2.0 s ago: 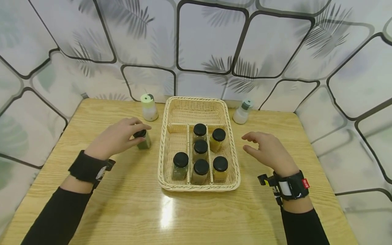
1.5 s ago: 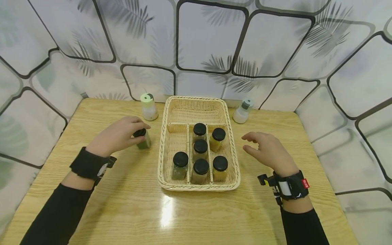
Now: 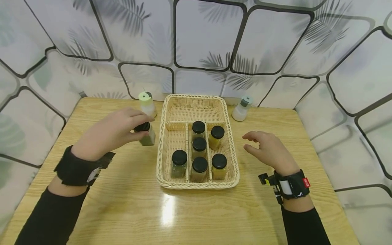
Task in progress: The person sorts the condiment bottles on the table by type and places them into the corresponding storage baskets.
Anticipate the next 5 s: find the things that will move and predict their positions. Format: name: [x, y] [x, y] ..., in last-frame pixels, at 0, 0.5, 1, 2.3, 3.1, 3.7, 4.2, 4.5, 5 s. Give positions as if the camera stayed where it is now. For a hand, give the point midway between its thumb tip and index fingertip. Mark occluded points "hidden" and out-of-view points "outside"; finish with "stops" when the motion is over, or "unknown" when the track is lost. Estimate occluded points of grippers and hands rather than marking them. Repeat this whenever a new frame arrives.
black-lidded glass jar of green herbs: [146, 135] [159, 135] [170, 137] [174, 141] [176, 141] stops
left hand: [152, 128] [164, 131] [177, 133] [181, 139] [182, 140] [182, 142] [182, 141] [183, 141] [186, 140]

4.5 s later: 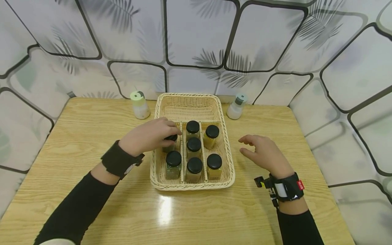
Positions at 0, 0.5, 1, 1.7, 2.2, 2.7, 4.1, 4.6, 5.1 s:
left hand: [177, 141] [180, 141] [180, 139] [167, 125] [153, 106] [150, 101] [148, 102] [147, 103] [147, 106]

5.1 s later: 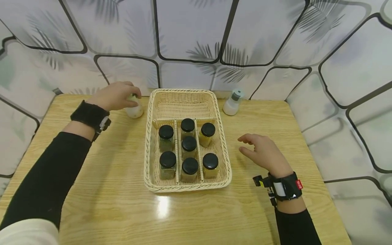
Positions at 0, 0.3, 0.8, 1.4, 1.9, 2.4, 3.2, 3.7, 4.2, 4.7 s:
white shaker bottle with light green cap: [134, 107] [137, 108] [138, 109] [139, 108] [142, 105] [152, 103] [165, 104] [171, 105] [172, 106] [174, 107]
left hand: [139, 103] [141, 104] [142, 104] [143, 102] [143, 99] [154, 96] [167, 99] [173, 101] [175, 104] [178, 107]
right hand: [238, 144] [238, 144] [239, 145] [240, 145] [242, 147] [244, 148] [245, 148] [247, 148] stops

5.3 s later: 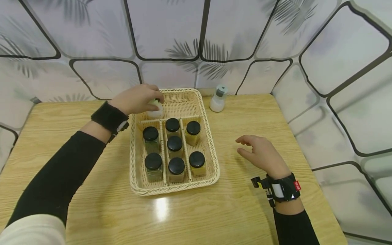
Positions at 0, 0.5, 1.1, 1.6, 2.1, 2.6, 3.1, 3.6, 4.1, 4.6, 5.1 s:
left hand: [161, 108] [162, 109] [163, 110] [153, 105] [131, 117] [125, 129] [124, 137] [122, 140] [122, 142] [123, 143] [121, 145]
right hand: [236, 145] [236, 145] [236, 145] [235, 145] [228, 142] [221, 139] [215, 134] [209, 128] [211, 123] [211, 120] [210, 117]

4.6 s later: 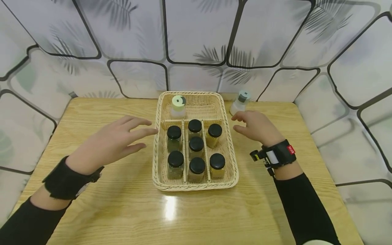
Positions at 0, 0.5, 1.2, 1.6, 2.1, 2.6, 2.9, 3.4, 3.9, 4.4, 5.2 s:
left hand: [151, 139] [149, 141] [150, 145] [150, 147] [152, 150] [152, 151] [152, 151] [153, 151] [151, 152] [150, 154] [146, 154]
right hand: [233, 124] [232, 120] [232, 116] [233, 115] [235, 113] [236, 110] [237, 109] [239, 105] [239, 102] [239, 101] [238, 94]

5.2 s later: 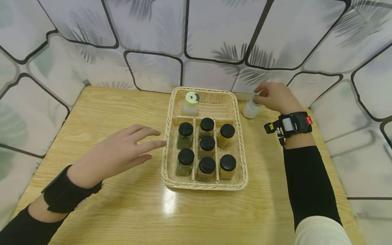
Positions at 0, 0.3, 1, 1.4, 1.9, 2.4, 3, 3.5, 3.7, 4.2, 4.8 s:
right hand: [254, 96] [253, 92] [249, 92] [248, 93] [246, 95] [246, 97] [247, 102] stops

